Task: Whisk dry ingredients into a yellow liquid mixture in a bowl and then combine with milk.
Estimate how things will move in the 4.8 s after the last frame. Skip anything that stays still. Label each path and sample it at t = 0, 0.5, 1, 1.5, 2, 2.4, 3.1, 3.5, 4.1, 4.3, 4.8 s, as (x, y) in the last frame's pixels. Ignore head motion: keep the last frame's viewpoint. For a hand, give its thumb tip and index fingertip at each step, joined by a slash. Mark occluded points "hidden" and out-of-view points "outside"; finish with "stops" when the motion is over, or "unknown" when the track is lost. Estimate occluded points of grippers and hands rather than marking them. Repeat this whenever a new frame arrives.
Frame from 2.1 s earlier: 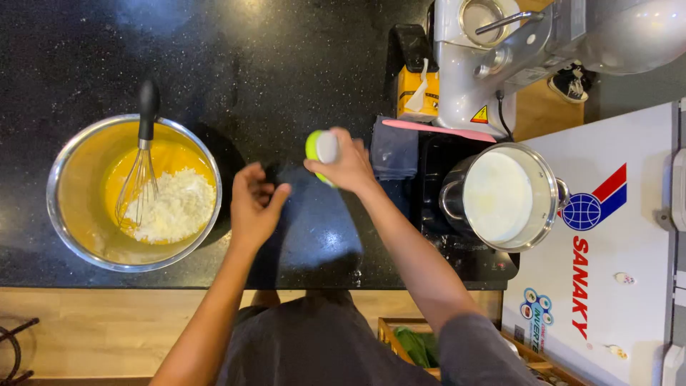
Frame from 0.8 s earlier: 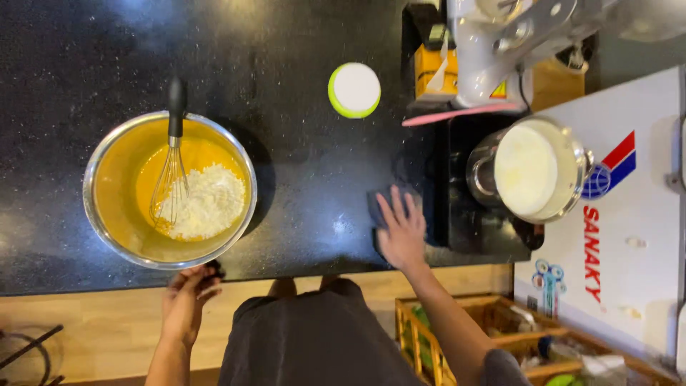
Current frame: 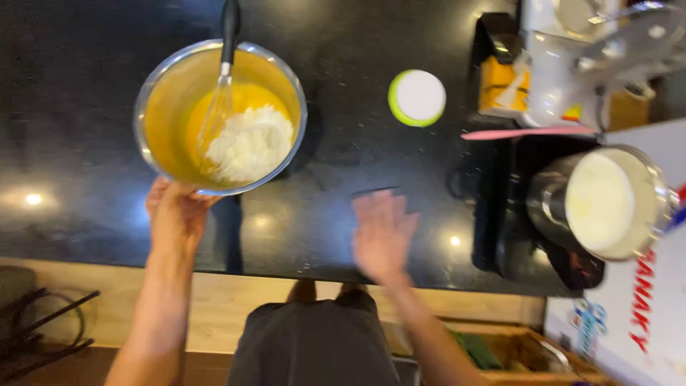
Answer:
stainless steel mixing bowl: (221, 118) (50, 65) (2, 196) (62, 256) (231, 215) (316, 195) (334, 190) (342, 193) (373, 199) (398, 200) (416, 208)
wire whisk with black handle: (224, 84) (34, 24) outside (52, 218) (233, 182) (319, 165) (328, 159) (333, 161) (368, 166) (393, 166) (413, 187)
folded gray cloth: (379, 212) (245, 212) (271, 133) (335, 76) (456, 161) (468, 139) (487, 154) stops
pink silicone spatula: (527, 132) (527, 132) (527, 132) (527, 132) (527, 132) (527, 132) (542, 128) (551, 133) (536, 143) stops
left hand: (193, 185)/(187, 178) (66, 180)/(53, 181) (48, 301)/(27, 291) (106, 326)/(84, 307) unknown
right hand: (358, 228)/(363, 198) (240, 219)/(224, 189) (258, 157)/(252, 132) (306, 100)/(304, 71) (427, 173)/(440, 144) (442, 145)/(462, 125) (477, 123)/(491, 129) (484, 129)/(489, 137) (483, 150)/(489, 155) (465, 159)/(461, 155) (445, 163)/(449, 170)

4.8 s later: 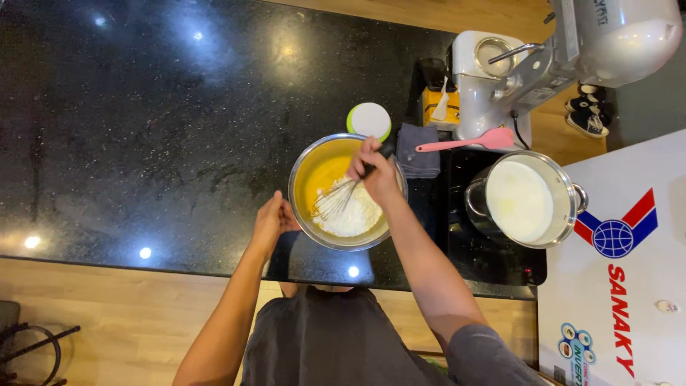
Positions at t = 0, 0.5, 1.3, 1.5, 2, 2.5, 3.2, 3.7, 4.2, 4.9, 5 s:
stainless steel mixing bowl: (347, 192) (343, 197) (341, 202) (341, 210) (341, 215) (342, 211) (345, 210) (337, 222) (343, 219) (335, 226) (336, 225)
wire whisk with black handle: (355, 183) (397, 195) (365, 216) (382, 228) (378, 192) (370, 233) (373, 194) (376, 234) (381, 199) (392, 213) (387, 202)
left hand: (277, 193)/(290, 211) (285, 199)/(298, 206) (277, 189)/(282, 200) (279, 199)/(292, 206) (280, 210)/(293, 217) (279, 209)/(294, 213) (284, 210)/(299, 213) (270, 203)/(283, 211) (285, 236)/(296, 240) (276, 218)/(285, 221) (277, 220)/(286, 222)
right hand: (367, 151)/(372, 157) (420, 169)/(423, 190) (373, 206)/(381, 222) (397, 215)/(401, 231) (394, 176)/(396, 191) (383, 217)/(392, 232) (385, 180)/(388, 196) (388, 218)/(395, 234) (397, 184)/(391, 194) (403, 186)/(406, 211) (402, 178)/(404, 204)

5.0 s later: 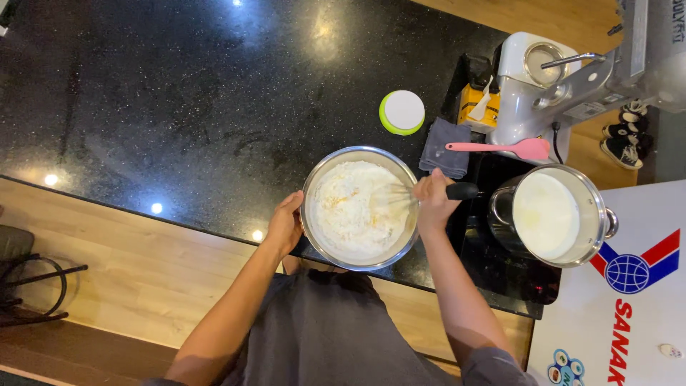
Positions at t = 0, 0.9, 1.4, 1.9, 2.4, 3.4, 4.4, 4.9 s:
stainless steel mixing bowl: (360, 208) (364, 210) (358, 193) (354, 191) (349, 186) (359, 200) stops
wire whisk with black handle: (416, 194) (423, 193) (330, 174) (398, 194) (376, 200) (349, 223) (421, 197) (388, 206)
left hand: (299, 193)/(307, 196) (303, 188)/(312, 194) (297, 176)/(304, 185) (292, 174)/(299, 183) (284, 169)/(295, 175) (299, 176)/(309, 187) (304, 180)/(308, 194) (300, 171)/(308, 185)
right hand: (436, 171)/(433, 199) (431, 172)/(438, 198) (319, 157)/(329, 172) (402, 181)/(408, 197) (387, 175)/(391, 197) (341, 227)/(348, 234) (427, 170)/(433, 194) (404, 178)/(405, 205)

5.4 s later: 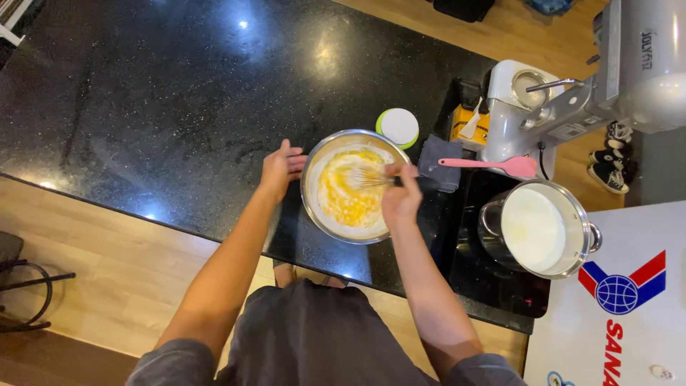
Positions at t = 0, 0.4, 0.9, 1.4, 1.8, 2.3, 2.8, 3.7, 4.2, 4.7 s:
stainless steel mixing bowl: (357, 187) (356, 202) (330, 174) (347, 191) (337, 194) (357, 200) (357, 202) (355, 202) (350, 199) (342, 195)
wire whisk with black handle: (392, 180) (403, 200) (360, 183) (386, 166) (366, 203) (360, 184) (384, 174) (378, 187) (375, 204) (364, 198)
left hand: (289, 146)/(303, 159) (293, 213)/(304, 223) (281, 206)/(289, 210) (286, 197)/(298, 198) (274, 186)/(285, 192) (297, 188)/(304, 196) (298, 190)/(305, 197) (295, 187)/(303, 197) (294, 176)/(301, 185) (288, 169)/(295, 175)
right hand: (413, 169)/(404, 178) (411, 173)/(413, 194) (367, 163)/(367, 184) (388, 143)/(388, 165) (366, 187)/(374, 201) (369, 164)/(371, 181) (399, 152)/(396, 170) (400, 168)/(397, 188) (394, 177)/(396, 201) (367, 175)/(372, 194)

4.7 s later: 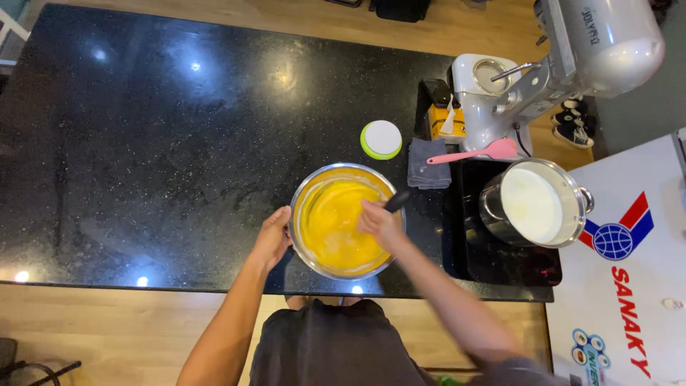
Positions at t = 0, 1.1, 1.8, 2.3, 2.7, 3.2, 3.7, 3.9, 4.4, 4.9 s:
stainless steel mixing bowl: (347, 221) (351, 220) (359, 231) (359, 229) (362, 221) (365, 230) (364, 230) (362, 233) (356, 229) (367, 223)
wire whisk with black handle: (370, 220) (368, 224) (363, 264) (395, 231) (343, 215) (396, 221) (400, 194) (392, 214) (404, 225) (359, 206)
left hand: (289, 209)/(298, 213) (293, 213)/(302, 219) (299, 219)/(308, 224) (301, 223)/(310, 227) (305, 220)/(313, 227) (306, 221)/(313, 229) (306, 229)/(316, 236) (288, 220)/(302, 239) (283, 220)/(306, 238) (287, 223)/(318, 240)
right hand: (368, 197)/(377, 214) (390, 198)/(387, 219) (344, 285)/(352, 283) (391, 208)/(406, 223) (336, 206)/(346, 214) (403, 188)/(403, 202) (401, 174)/(406, 193) (388, 185)/(397, 205) (402, 202)/(410, 221) (358, 186)/(368, 205)

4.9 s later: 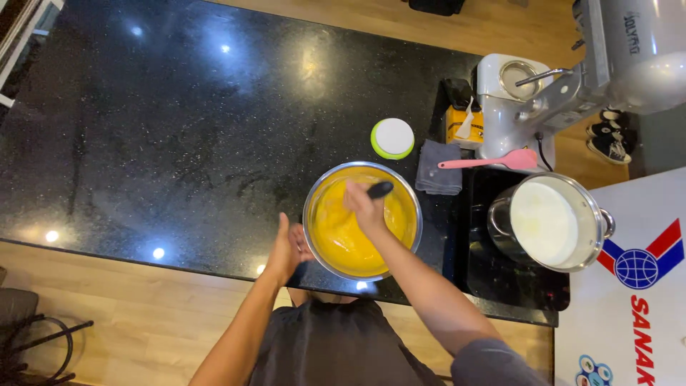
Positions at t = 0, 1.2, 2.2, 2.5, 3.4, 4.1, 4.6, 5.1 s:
stainless steel mixing bowl: (362, 221) (349, 213) (353, 217) (350, 226) (351, 216) (369, 230) (357, 225) (351, 221)
wire whisk with black handle: (354, 203) (361, 153) (301, 229) (378, 227) (367, 224) (391, 182) (400, 177) (384, 164)
left hand: (280, 214)/(310, 233) (288, 207)/(297, 217) (293, 213)/(300, 216) (291, 215)/(299, 226) (286, 210)/(294, 220) (310, 225)/(315, 234) (297, 222)/(300, 230) (294, 218)/(298, 226)
right hand: (354, 182)/(363, 203) (342, 124)/(349, 137) (281, 239)/(289, 229) (368, 223)/(374, 224) (363, 205)/(380, 217) (380, 157)/(383, 168) (396, 143)/(397, 157) (375, 136)/(377, 148)

